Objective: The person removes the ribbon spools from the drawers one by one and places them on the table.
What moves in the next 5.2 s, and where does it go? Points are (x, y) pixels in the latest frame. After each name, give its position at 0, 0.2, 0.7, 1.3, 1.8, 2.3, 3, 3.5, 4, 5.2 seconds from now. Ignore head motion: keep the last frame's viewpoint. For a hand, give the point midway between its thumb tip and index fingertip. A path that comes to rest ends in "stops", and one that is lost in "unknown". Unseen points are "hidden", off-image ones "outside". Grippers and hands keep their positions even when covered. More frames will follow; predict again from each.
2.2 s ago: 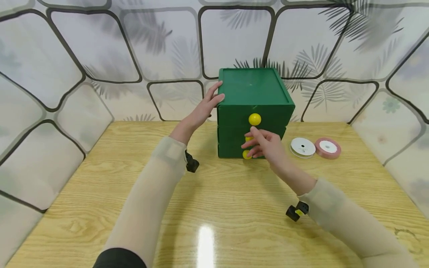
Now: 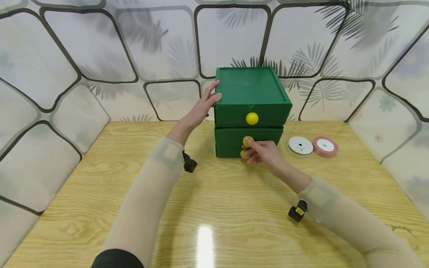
green drawer with yellow knob: (248, 138) (248, 141) (250, 149) (251, 157) (252, 165) (252, 168) stops
right hand: (244, 144) (244, 148) (244, 158) (246, 169) (247, 179) (247, 183) (253, 185) (270, 177) (283, 159) (245, 143)

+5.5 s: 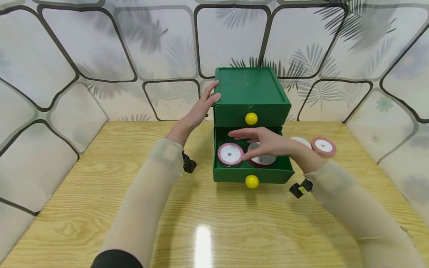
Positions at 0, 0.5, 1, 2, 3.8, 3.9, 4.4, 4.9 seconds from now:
light pink ribbon spool: (231, 154) (231, 154) (230, 154) (230, 154) (282, 143) (288, 142) (313, 147) (316, 157)
right hand: (235, 146) (228, 152) (228, 154) (229, 155) (280, 144) (285, 144) (311, 147) (315, 157)

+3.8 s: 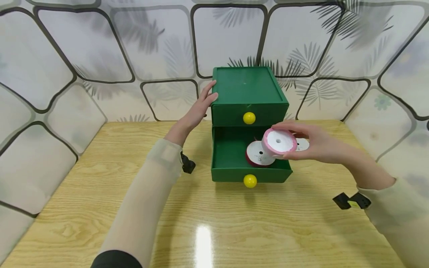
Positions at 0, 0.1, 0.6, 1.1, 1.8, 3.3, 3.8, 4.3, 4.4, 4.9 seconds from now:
light pink ribbon spool: (280, 142) (285, 142) (311, 146) (315, 156) (308, 167) stops
right hand: (278, 143) (283, 143) (309, 146) (313, 156) (306, 164) (291, 146) (266, 147) (254, 149) (254, 150) (254, 153)

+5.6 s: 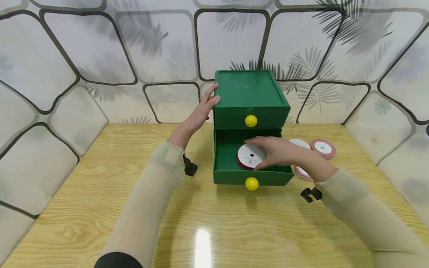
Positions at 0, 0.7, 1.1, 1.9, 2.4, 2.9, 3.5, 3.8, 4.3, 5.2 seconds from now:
red ribbon spool: (251, 156) (252, 153) (257, 150) (294, 145) (321, 157) (337, 165) (339, 169) (337, 170) stops
right hand: (249, 156) (248, 154) (253, 150) (289, 145) (316, 156) (332, 164) (334, 167) (330, 168) (328, 168) (318, 167)

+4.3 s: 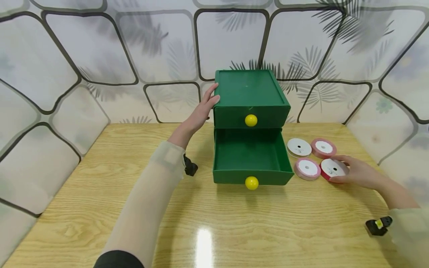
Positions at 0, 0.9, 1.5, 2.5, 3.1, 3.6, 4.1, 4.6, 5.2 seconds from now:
green drawer with yellow knob: (252, 171) (252, 171) (252, 171) (252, 171) (252, 170) (251, 163) (249, 151) (248, 142) (247, 138)
right hand: (328, 168) (318, 166) (297, 192) (252, 190) (249, 187) (249, 177) (246, 160) (245, 149) (243, 143)

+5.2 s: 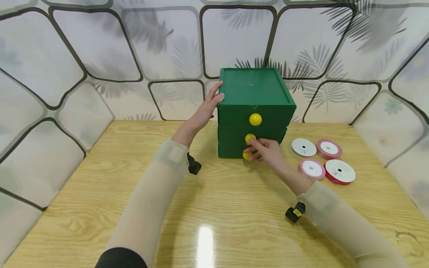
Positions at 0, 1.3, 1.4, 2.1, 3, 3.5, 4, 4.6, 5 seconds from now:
green drawer with yellow knob: (247, 153) (247, 153) (247, 153) (248, 153) (249, 159) (250, 167) (251, 174) (252, 178) (252, 182)
right hand: (247, 142) (248, 161) (248, 161) (245, 158) (246, 166) (248, 176) (248, 185) (248, 191) (248, 196)

